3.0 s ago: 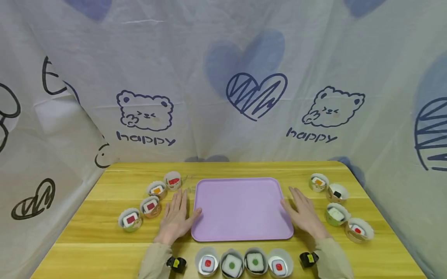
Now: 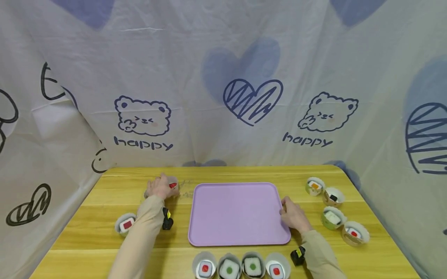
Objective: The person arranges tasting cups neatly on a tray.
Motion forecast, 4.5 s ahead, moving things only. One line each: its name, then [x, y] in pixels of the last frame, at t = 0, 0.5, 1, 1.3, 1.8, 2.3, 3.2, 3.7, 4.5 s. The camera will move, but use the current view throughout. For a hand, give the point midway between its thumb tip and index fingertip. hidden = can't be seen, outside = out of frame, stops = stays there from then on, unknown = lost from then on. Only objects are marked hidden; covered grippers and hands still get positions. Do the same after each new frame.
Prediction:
clear tasting cup with red roe sushi: [172, 185] [172, 185] [172, 185] [173, 184] [181, 182] [189, 183] [201, 188] [205, 188] [207, 190]
left hand: [172, 181] [172, 182] [173, 182] [174, 182] [181, 179] [189, 179] [201, 182] [205, 184] [207, 185]

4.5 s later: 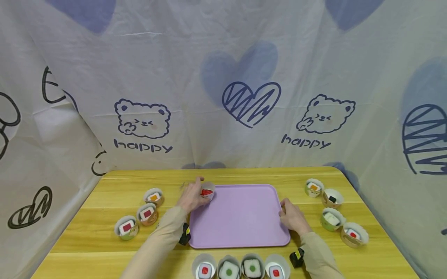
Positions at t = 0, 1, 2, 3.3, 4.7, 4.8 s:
left hand: [206, 186] [207, 187] [194, 183] [164, 191] [159, 191] [159, 190]

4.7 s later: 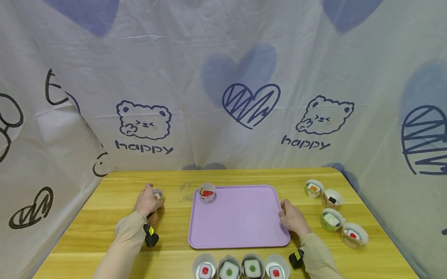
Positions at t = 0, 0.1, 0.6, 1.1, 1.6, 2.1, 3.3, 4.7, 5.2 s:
clear tasting cup with orange-centered sushi: [156, 198] [156, 197] [157, 193] [163, 187] [172, 183] [182, 180] [214, 181] [228, 189] [227, 192]
left hand: [160, 192] [160, 191] [161, 186] [166, 182] [175, 178] [185, 176] [215, 177] [228, 184] [228, 188]

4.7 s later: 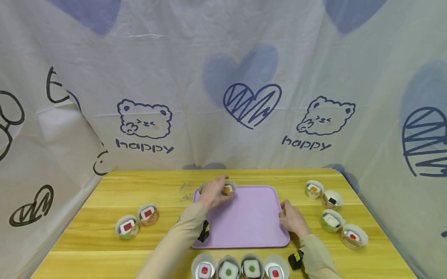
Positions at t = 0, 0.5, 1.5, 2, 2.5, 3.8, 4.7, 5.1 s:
left hand: [229, 184] [228, 188] [228, 187] [227, 186] [222, 184] [175, 192] [162, 198] [160, 204]

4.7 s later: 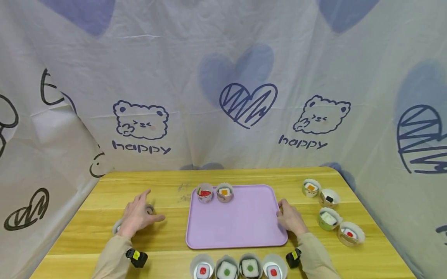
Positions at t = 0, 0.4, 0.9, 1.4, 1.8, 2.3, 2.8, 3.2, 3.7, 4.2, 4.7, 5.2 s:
clear tasting cup with maroon-centered sushi: [145, 214] [145, 214] [145, 214] [146, 213] [147, 213] [150, 210] [159, 207] [168, 206] [177, 203] [187, 202] [198, 204] [209, 203]
left hand: [159, 199] [158, 205] [156, 207] [155, 210] [153, 210] [155, 205] [163, 203] [172, 201] [181, 199] [191, 198] [200, 198] [211, 198]

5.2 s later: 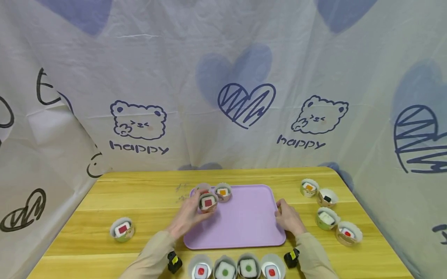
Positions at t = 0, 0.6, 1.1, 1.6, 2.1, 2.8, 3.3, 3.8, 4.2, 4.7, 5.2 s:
clear tasting cup with maroon-centered sushi: [207, 203] [217, 198] [227, 192] [237, 188] [242, 186] [243, 188] [244, 190] stops
left hand: [210, 198] [219, 194] [228, 187] [238, 184] [242, 183] [243, 184] stops

